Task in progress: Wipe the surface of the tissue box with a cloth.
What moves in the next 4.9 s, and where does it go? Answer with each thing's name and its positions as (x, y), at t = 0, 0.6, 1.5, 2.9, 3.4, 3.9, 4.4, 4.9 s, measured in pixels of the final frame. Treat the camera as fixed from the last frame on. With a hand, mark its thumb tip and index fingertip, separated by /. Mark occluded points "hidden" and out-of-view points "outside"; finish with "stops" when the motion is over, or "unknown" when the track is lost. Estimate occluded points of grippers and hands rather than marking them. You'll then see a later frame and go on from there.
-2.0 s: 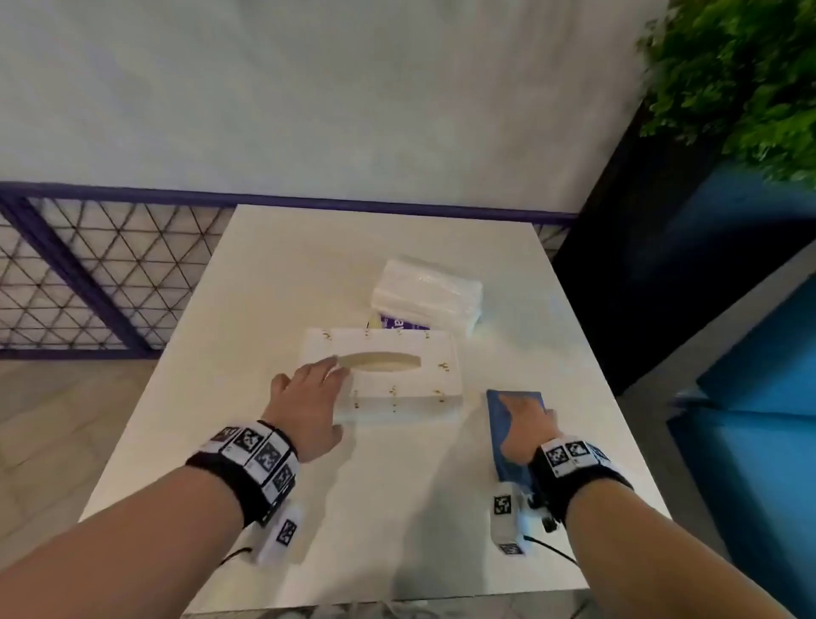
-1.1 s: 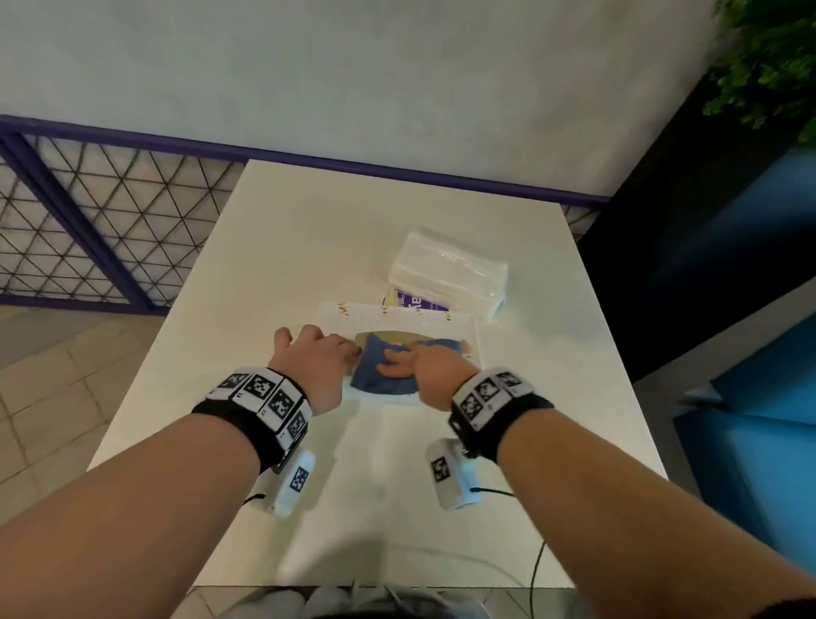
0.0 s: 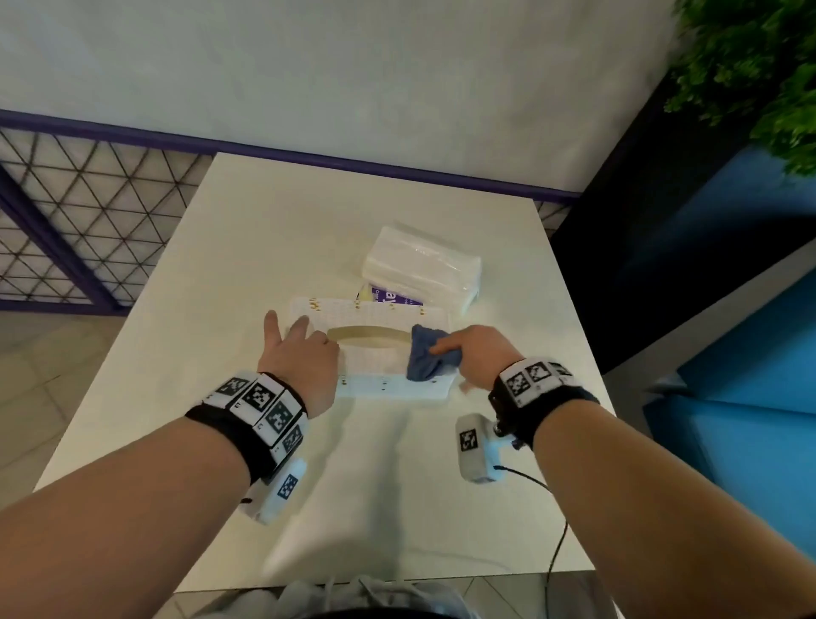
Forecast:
blue cloth: (431, 354) (426, 335) (425, 328) (408, 351) (409, 341) (409, 341) (410, 358) (405, 368)
left hand: (318, 371)/(332, 340) (342, 364)/(376, 350) (346, 360)/(376, 343) (378, 406)/(367, 343) stops
right hand: (452, 357)/(434, 346) (416, 361)/(411, 328) (413, 339)/(417, 305) (380, 379)/(408, 339) (391, 363)/(407, 323) (391, 366)/(404, 324) (383, 383)/(405, 343) (384, 398)/(398, 356)

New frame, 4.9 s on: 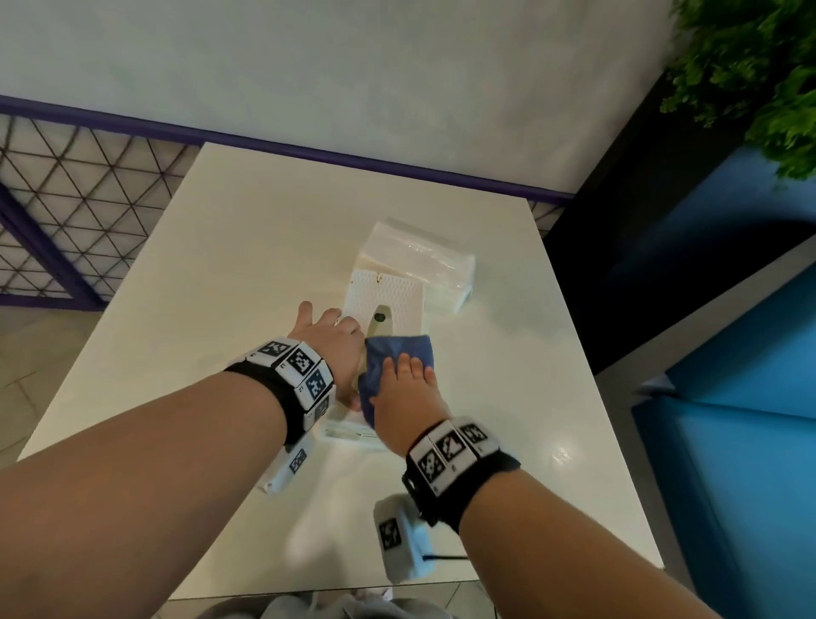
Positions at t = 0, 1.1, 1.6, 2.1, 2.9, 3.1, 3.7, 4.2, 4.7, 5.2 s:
white slotted tissue box cover: (376, 350) (358, 376) (357, 376) (360, 373) (354, 373) (370, 367) (365, 370) (367, 374) (369, 372) (361, 383)
blue cloth: (396, 366) (414, 331) (387, 331) (406, 318) (408, 332) (316, 356) (323, 365) (327, 362) (327, 373) (418, 337)
left hand: (367, 404)/(358, 340) (342, 419)/(303, 340) (343, 419)/(304, 341) (340, 419)/(305, 337) (319, 431)/(285, 360) (310, 427)/(279, 370) (316, 433)/(281, 356) (318, 434)/(281, 367) (315, 433)/(282, 365) (330, 398)/(302, 346)
right hand: (374, 397)/(390, 354) (399, 361)/(407, 317) (386, 353)/(382, 321) (399, 337)/(400, 298) (392, 357)/(392, 316) (293, 403)/(285, 354) (325, 393)/(309, 358) (321, 386)/(312, 343) (310, 399)/(304, 359) (419, 339)/(418, 325)

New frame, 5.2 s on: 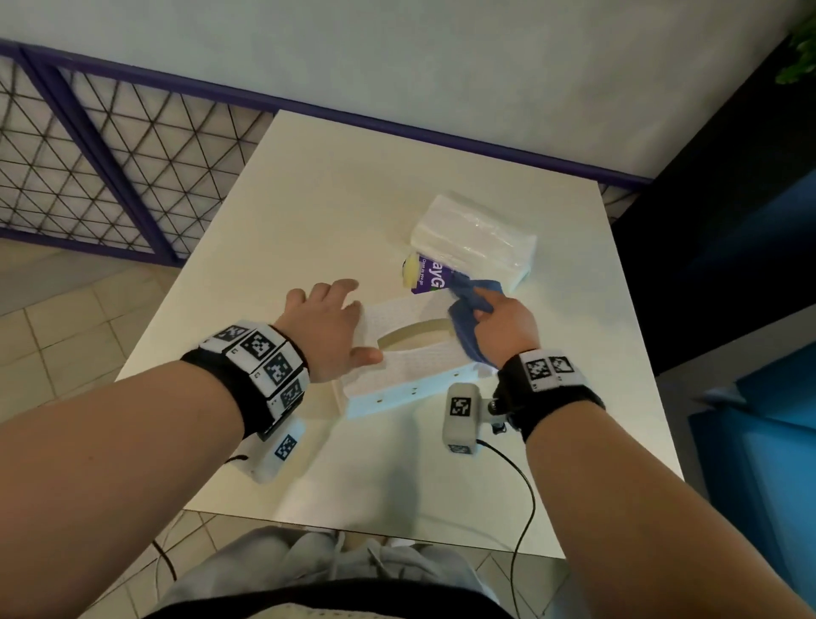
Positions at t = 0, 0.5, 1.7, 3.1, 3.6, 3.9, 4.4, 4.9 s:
white slotted tissue box cover: (413, 347) (431, 351) (430, 316) (423, 290) (434, 314) (419, 327) (392, 303) (402, 280)
blue cloth: (472, 310) (527, 331) (475, 233) (451, 243) (488, 236) (486, 273) (467, 288) (463, 293)
left hand: (383, 357)/(360, 307) (407, 364)/(447, 336) (406, 293)/(428, 271) (400, 274)/(410, 244) (409, 294)/(425, 263) (404, 306)/(424, 273) (421, 342)/(430, 267) (420, 311)/(409, 238)
right hand: (473, 311)/(473, 298) (542, 309)/(534, 292) (478, 231)/(493, 195) (439, 258)/(444, 210) (483, 227)/(503, 195) (467, 231)/(486, 244) (488, 245)/(494, 242) (496, 256)/(477, 264)

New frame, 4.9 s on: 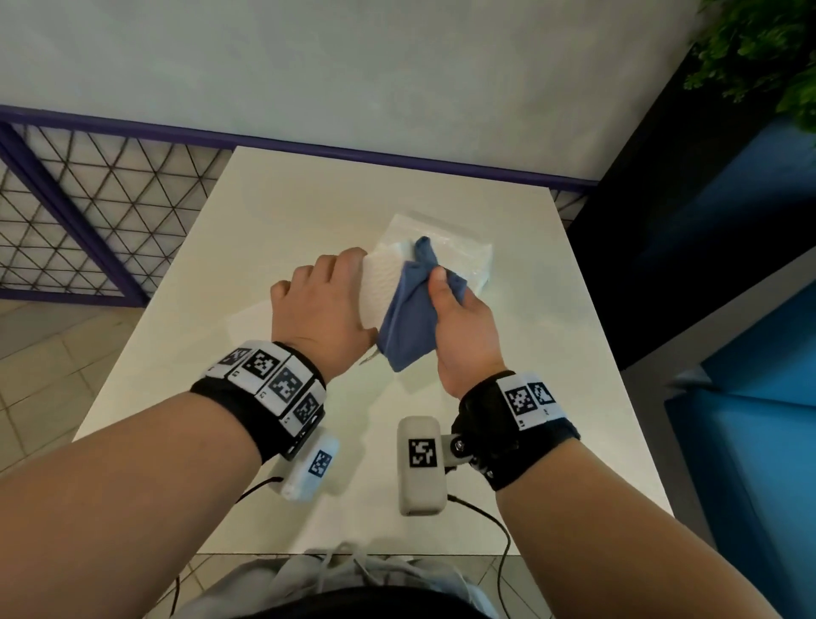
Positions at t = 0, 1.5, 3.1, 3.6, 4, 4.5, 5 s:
white slotted tissue box cover: (357, 300) (385, 276) (372, 273) (388, 284) (407, 292) (405, 291) (387, 297)
blue cloth: (416, 306) (427, 234) (445, 242) (429, 251) (406, 255) (374, 261) (407, 267)
left hand: (378, 327)/(360, 259) (350, 314)/(347, 252) (327, 328)/(293, 259) (337, 334)/(310, 270) (349, 326)/(332, 267) (361, 341)/(334, 270) (342, 346)/(318, 280)
right hand: (441, 268)/(427, 278) (414, 224)/(422, 209) (430, 243)/(433, 207) (407, 246)/(434, 219) unknown

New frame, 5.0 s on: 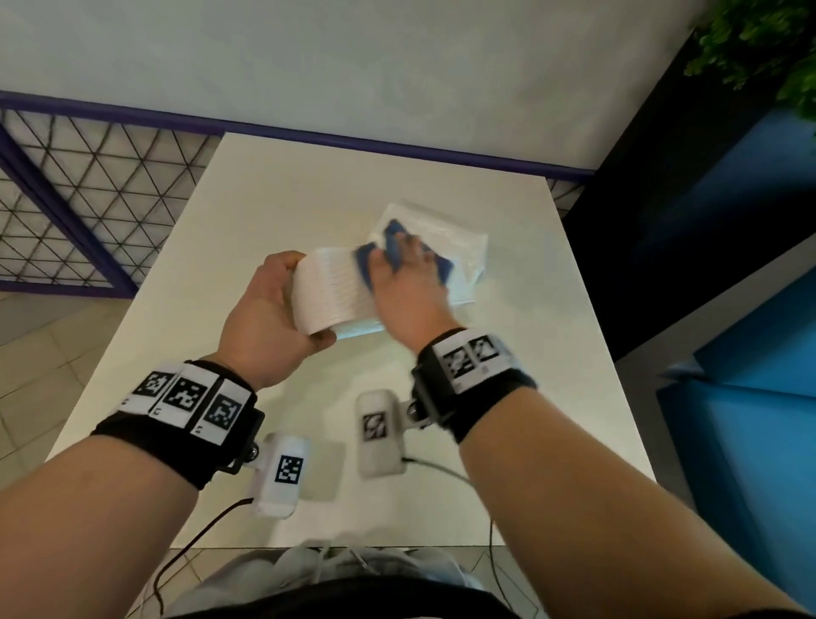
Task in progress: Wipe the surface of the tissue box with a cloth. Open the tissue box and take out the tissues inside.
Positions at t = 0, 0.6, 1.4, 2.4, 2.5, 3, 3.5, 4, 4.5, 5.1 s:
white slotted tissue box cover: (380, 288) (391, 283) (378, 283) (405, 267) (397, 274) (374, 279) (326, 327) (343, 323) (340, 319) (325, 298)
blue cloth: (400, 258) (345, 264) (503, 249) (398, 245) (404, 243) (435, 267) (489, 368) (494, 381) (456, 399) (456, 399)
left hand: (335, 339)/(309, 271) (339, 331)/(311, 265) (304, 326)/(264, 242) (368, 323)/(343, 276) (362, 329)/(331, 271) (349, 337)/(329, 268) (347, 372)/(370, 322) (351, 401)/(372, 349) (348, 379)/(352, 358) (324, 333)/(318, 314)
right hand: (375, 251)/(394, 234) (319, 276)/(335, 228) (463, 292)/(485, 223) (338, 262)/(345, 199) (367, 242)/(381, 176) (450, 247)/(435, 234) (507, 339)/(497, 301) (473, 419)/(473, 368) (355, 350)/(355, 252) (332, 318)/(355, 228)

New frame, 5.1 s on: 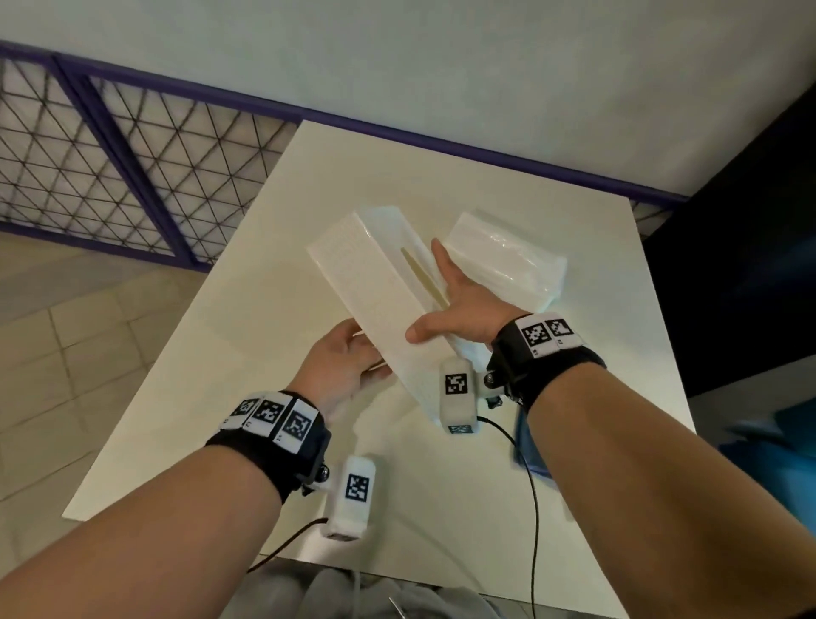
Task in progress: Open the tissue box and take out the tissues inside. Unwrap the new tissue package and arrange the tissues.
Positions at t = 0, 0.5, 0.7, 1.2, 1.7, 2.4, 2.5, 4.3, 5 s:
white slotted tissue box cover: (398, 313) (408, 307) (413, 308) (421, 320) (417, 333) (415, 311) (417, 310) hidden (578, 272)
left hand: (393, 349)/(386, 327) (396, 362)/(399, 309) (414, 356)/(400, 302) (413, 370)/(409, 302) (388, 383)/(398, 307) (398, 363)/(391, 303) (398, 365)/(395, 301) unknown
right hand: (406, 337)/(437, 241) (420, 337)/(457, 247) (424, 341)/(454, 251) (429, 361)/(447, 265) (430, 376)/(447, 279) (414, 352)/(435, 330) (419, 356)/(438, 334) unknown

